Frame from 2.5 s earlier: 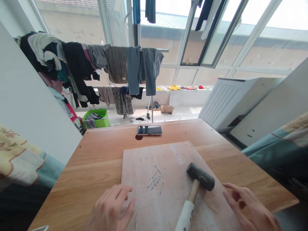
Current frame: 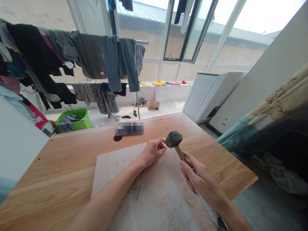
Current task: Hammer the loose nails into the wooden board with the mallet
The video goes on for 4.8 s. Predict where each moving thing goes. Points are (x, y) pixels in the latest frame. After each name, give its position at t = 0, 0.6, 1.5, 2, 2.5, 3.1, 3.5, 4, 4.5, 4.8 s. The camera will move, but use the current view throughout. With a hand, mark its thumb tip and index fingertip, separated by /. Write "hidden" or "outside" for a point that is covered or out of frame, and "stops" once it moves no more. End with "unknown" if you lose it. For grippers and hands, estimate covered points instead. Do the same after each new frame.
black-headed mallet: (179, 152) (176, 154) (184, 166) (184, 166) (184, 166) (184, 165) (172, 156) (169, 158) (172, 170) (173, 169)
steel nail: (133, 172) (133, 172) (133, 172) (133, 172) (133, 172) (133, 172) (133, 172) (133, 172) (140, 163) (144, 158)
left hand: (165, 150)/(168, 146) (165, 150)/(168, 144) (157, 153)/(160, 154) (154, 157)/(157, 162) (156, 150)/(160, 148) (157, 151)/(160, 151) (157, 151)/(161, 146) (141, 159)/(145, 153) (128, 172)/(132, 172) (132, 168)/(134, 171)
right hand: (180, 161)/(177, 154) (177, 163)/(174, 156) (183, 175)/(179, 168) (184, 174)/(180, 170) (184, 174)/(180, 168) (184, 174)/(179, 168) (173, 165)/(169, 157) (169, 168)/(165, 161) (175, 181)/(171, 173) (175, 180)/(170, 173)

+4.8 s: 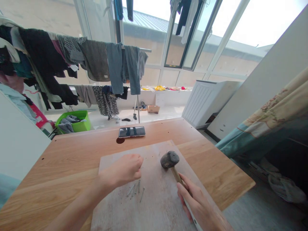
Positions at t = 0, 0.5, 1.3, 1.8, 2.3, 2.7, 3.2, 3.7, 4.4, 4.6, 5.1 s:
black-headed mallet: (175, 173) (175, 172) (171, 167) (164, 163) (169, 175) (169, 174) (169, 174) (169, 174) (156, 163) (157, 164) (166, 176)
steel nail: (146, 161) (152, 154) stops
steel nail: hidden hidden hidden hidden hidden (151, 170) (145, 156) stops
left hand: (135, 170)/(137, 172) (150, 155)/(151, 159) (152, 156)/(155, 152) (151, 157)/(154, 153) (138, 184)/(145, 180) (147, 175)/(151, 176) (144, 158)/(147, 158) (145, 158)/(147, 159) (144, 158)/(148, 152) (144, 158)/(148, 153) (141, 188)/(142, 189)
right hand: (177, 183)/(172, 176) (176, 182)/(171, 175) (173, 177)/(168, 170) (165, 171)/(161, 165) (171, 186)/(167, 178) (172, 184)/(167, 177) (172, 185)/(166, 178) (172, 185)/(167, 178) (158, 172)/(155, 165) (158, 174)/(156, 166) (167, 188)/(163, 179)

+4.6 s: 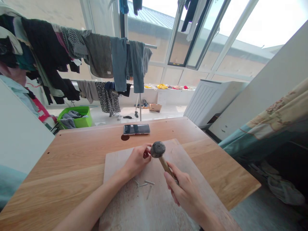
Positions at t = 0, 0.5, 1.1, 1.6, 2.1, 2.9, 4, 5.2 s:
black-headed mallet: (163, 162) (172, 174) (172, 173) (168, 168) (157, 162) (165, 174) (167, 180) (164, 175)
steel nail: (150, 182) (152, 183) (144, 157) (146, 155) (145, 155) (145, 157) stops
steel nail: (136, 183) (136, 183) (136, 183) (136, 183) (136, 183) (136, 177) (138, 158) (140, 159)
left hand: (150, 156)/(154, 151) (148, 186)/(149, 187) (141, 158)/(142, 163) (145, 157)/(147, 155) (144, 157)/(148, 151) (129, 177)/(131, 177) (134, 159)/(136, 163) (139, 160)/(139, 161)
right hand: (166, 173)/(162, 165) (174, 186)/(169, 177) (175, 185)/(169, 177) (170, 179)/(165, 171) (159, 172)/(153, 165) (168, 186)/(162, 176) (171, 194)/(166, 183) (167, 186)/(161, 177)

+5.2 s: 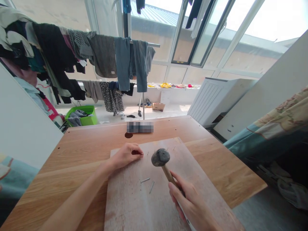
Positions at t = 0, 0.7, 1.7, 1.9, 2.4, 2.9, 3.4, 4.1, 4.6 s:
black-headed mallet: (166, 171) (152, 163) (167, 172) (167, 172) (166, 171) (147, 160) (157, 166) (171, 175) (171, 176)
steel nail: (145, 180) (145, 180) (130, 157) (134, 157) stops
steel nail: (152, 187) (152, 187) (152, 187) (152, 187) (152, 187) (152, 187) (152, 187) (137, 169) (129, 158)
left hand: (142, 156)/(142, 157) (143, 157)/(141, 157) (128, 160)/(133, 162) (132, 159)/(134, 163) (135, 156)/(137, 156) (135, 156)/(137, 154) (137, 157)/(136, 156) (145, 182)/(149, 185) (127, 159)/(129, 159)
right hand: (168, 181)/(163, 173) (154, 173)/(149, 166) (171, 183)/(165, 175) (171, 184)/(165, 176) (168, 181)/(163, 172) (148, 170)/(144, 164) (159, 178)/(155, 169) (173, 187)/(168, 179) (171, 187)/(167, 177)

